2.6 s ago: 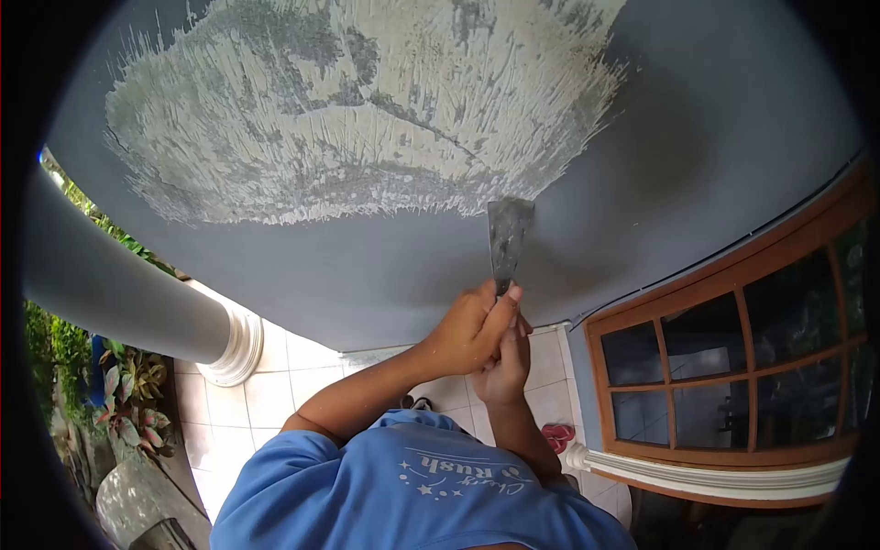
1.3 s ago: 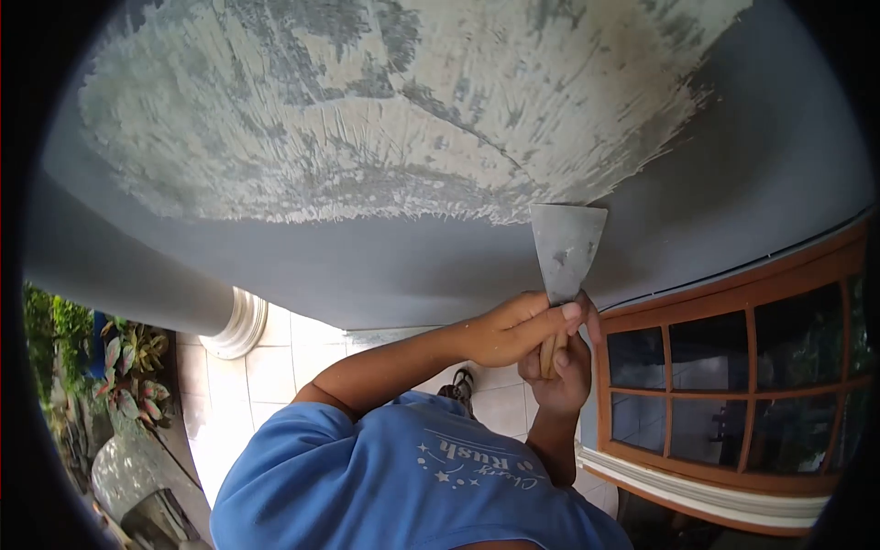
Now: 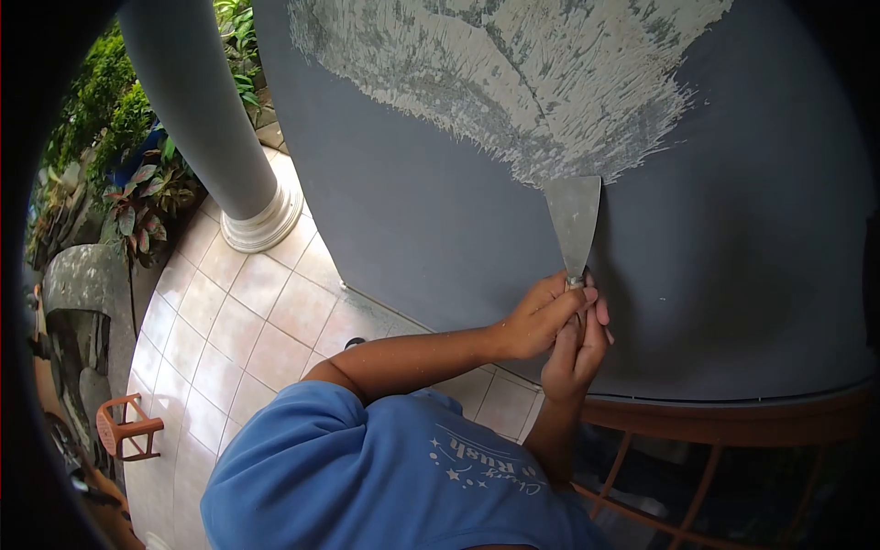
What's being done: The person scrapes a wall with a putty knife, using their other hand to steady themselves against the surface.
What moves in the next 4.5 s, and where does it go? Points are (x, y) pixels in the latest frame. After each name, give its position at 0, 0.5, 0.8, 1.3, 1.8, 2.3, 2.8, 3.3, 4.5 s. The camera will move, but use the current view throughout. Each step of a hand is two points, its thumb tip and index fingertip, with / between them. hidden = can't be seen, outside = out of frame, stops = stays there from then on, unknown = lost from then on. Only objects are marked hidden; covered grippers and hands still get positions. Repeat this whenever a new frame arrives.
metal putty knife with wooden handle: (575, 256) (555, 212) (556, 212) (593, 251) (606, 259) (576, 228) (589, 235) (604, 261) (576, 244)
left hand: (589, 284)/(588, 301) (584, 254)/(582, 273) (579, 240)/(580, 258) (616, 282)/(613, 299) (621, 286)/(621, 301) (598, 257)/(599, 274) (610, 263)/(612, 280) (619, 282)/(618, 297) (593, 262)/(593, 278)
right hand: (573, 308)/(572, 278) (561, 278)/(560, 246) (561, 276)/(563, 244) (600, 310)/(602, 277) (607, 311)/(608, 275) (582, 289)/(582, 259) (594, 292)/(589, 264) (603, 309)/(606, 275) (582, 300)/(580, 267)

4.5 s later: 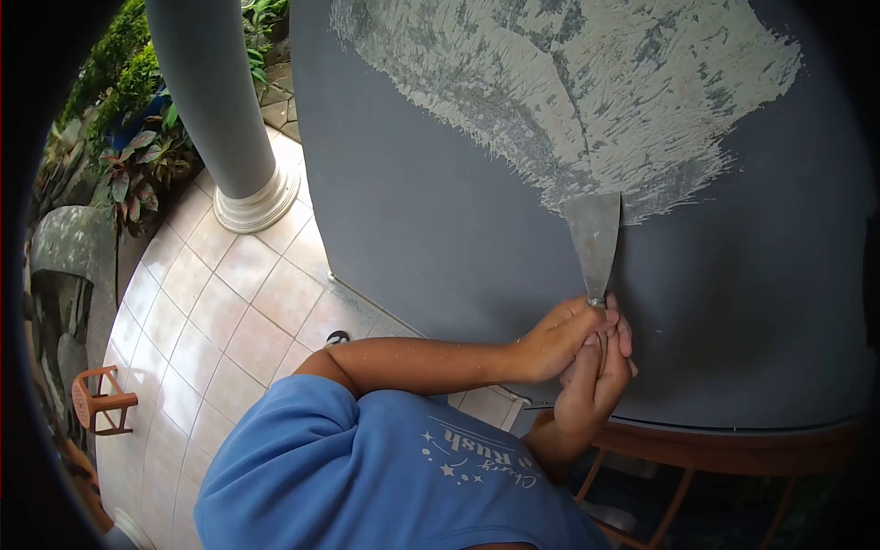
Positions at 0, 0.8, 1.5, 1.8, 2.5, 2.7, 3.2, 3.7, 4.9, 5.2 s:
metal putty knife with wooden handle: (595, 278) (559, 232) (565, 243) (591, 273) (563, 224) (567, 249) (569, 238) (541, 203) (527, 204) (526, 197)
left hand: (609, 297)/(607, 312) (580, 264)/(577, 284) (588, 281)/(584, 299) (607, 303)/(602, 320) (582, 257)/(581, 278) (582, 286)/(578, 313) (587, 274)/(584, 297) (567, 244)/(564, 270) (548, 234)/(547, 261) (549, 228)/(548, 253)
right hand: (595, 332)/(595, 299) (560, 293)/(558, 264) (567, 309)/(568, 278) (588, 326)/(591, 295) (568, 285)/(568, 253) (558, 279)/(554, 248) (569, 306)/(573, 271) (550, 265)/(543, 241) (528, 247)/(520, 221) (535, 261)/(536, 235)

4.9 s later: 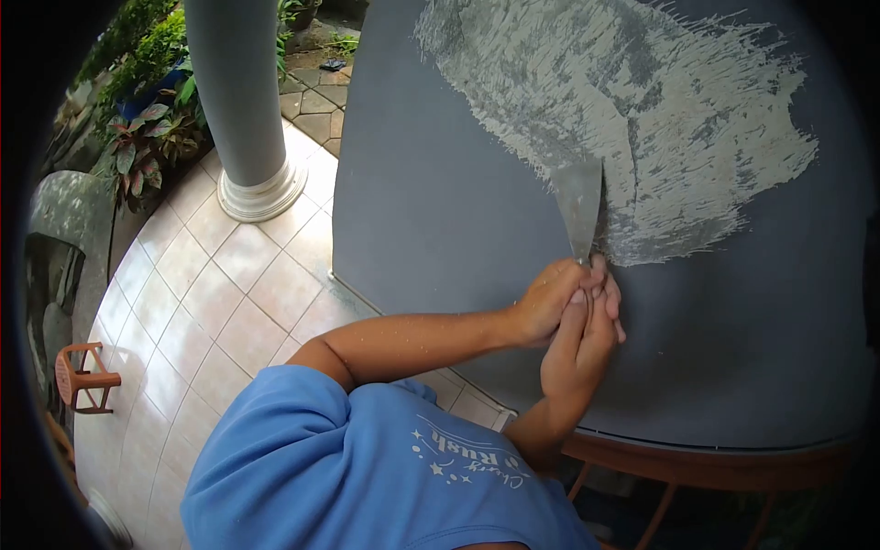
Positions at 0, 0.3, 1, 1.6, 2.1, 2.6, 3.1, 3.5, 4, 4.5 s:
metal putty knife with wooden handle: (582, 239) (578, 232) (567, 210) (477, 179) (477, 170) (464, 170) (503, 173) (505, 182) (540, 190) (506, 190)
left hand: (598, 267)/(593, 290) (595, 262)/(591, 281) (573, 244)/(573, 250) (477, 198)/(450, 204) (478, 189)/(445, 182) (467, 189)/(435, 193) (508, 190)/(476, 193) (510, 200)/(479, 203) (533, 206)/(497, 210) (506, 209)/(472, 218)
right hand: (579, 276)/(571, 253) (582, 288)/(581, 265) (639, 282)/(637, 256) (664, 208)/(704, 181) (663, 216)/(704, 190) (662, 209)/(706, 185) (663, 216)/(704, 189) stops

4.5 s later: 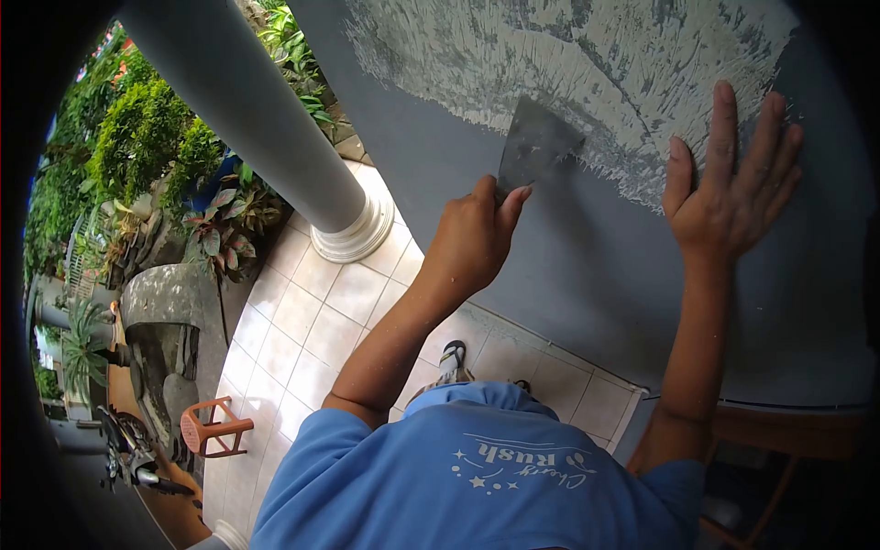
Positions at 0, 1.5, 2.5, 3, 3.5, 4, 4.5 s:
metal putty knife with wooden handle: (514, 175) (501, 179) (523, 184) (526, 189) (527, 204) (512, 209) (512, 213)
left hand: (519, 195)/(492, 215) (513, 192)/(495, 215) (518, 206)/(534, 233) (535, 222)/(532, 238) (531, 229)/(528, 252) (515, 228)/(505, 251) (521, 229)/(511, 252)

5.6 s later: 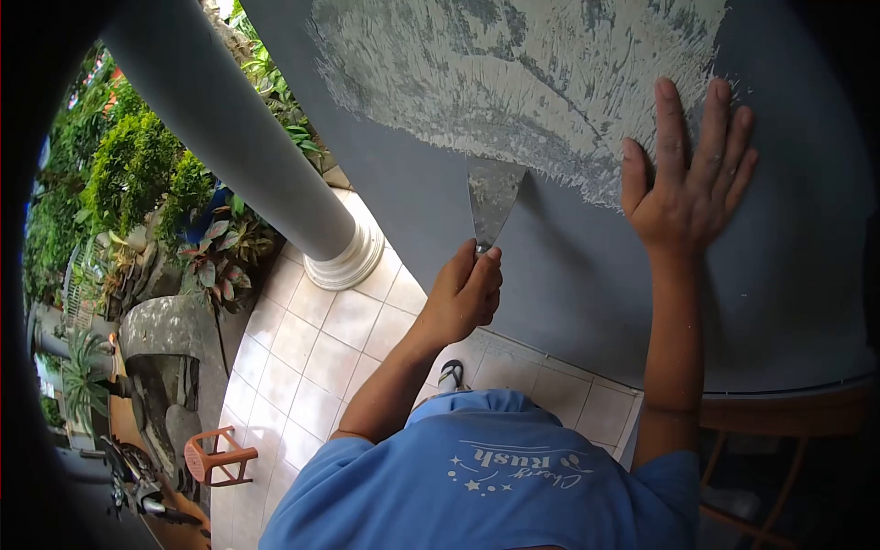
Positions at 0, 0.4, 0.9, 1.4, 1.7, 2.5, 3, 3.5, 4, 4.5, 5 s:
metal putty knife with wooden handle: (487, 228) (477, 185) (471, 217) (462, 203) (472, 207) (476, 216) (478, 220) (476, 211) (476, 217) (484, 215) (484, 176)
left hand: (495, 248)/(491, 268) (487, 208)/(485, 231) (480, 229)/(480, 256) (474, 223)/(473, 250) (482, 224)/(482, 248) (485, 235)/(483, 255) (488, 237)/(484, 258) (485, 231)/(476, 253) (483, 235)/(474, 258) (493, 235)/(484, 257) (493, 207)/(482, 233)

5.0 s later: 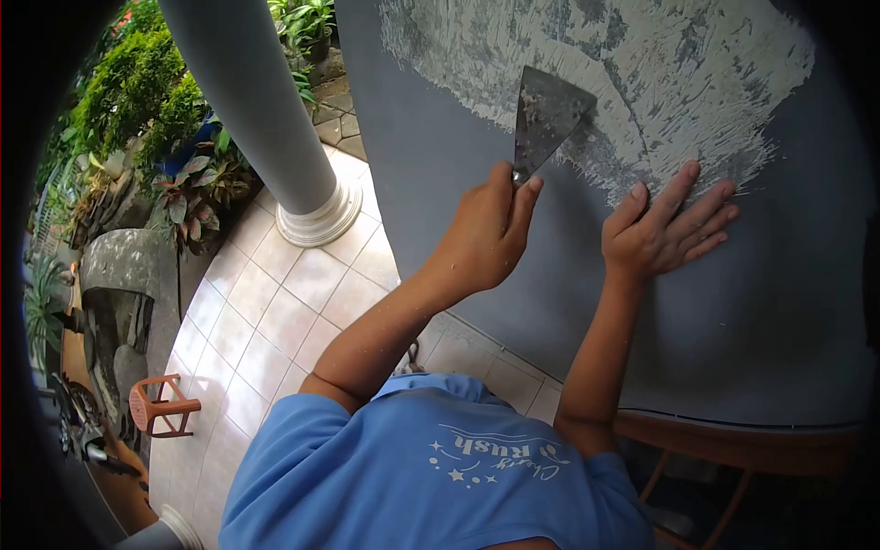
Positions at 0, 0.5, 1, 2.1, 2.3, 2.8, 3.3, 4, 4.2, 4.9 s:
metal putty knife with wooden handle: (528, 157) (507, 206) (497, 198) (491, 172) (485, 160) (477, 186) (468, 134) (463, 126) (476, 191) (494, 160)
left hand: (531, 189)/(510, 212) (516, 225)/(496, 244) (503, 215)/(490, 240) (502, 189)/(494, 218) (495, 179)/(485, 207) (487, 199)/(478, 227) (480, 151)/(474, 179) (473, 152)/(462, 181) (486, 200)/(475, 224) (506, 181)/(487, 202)

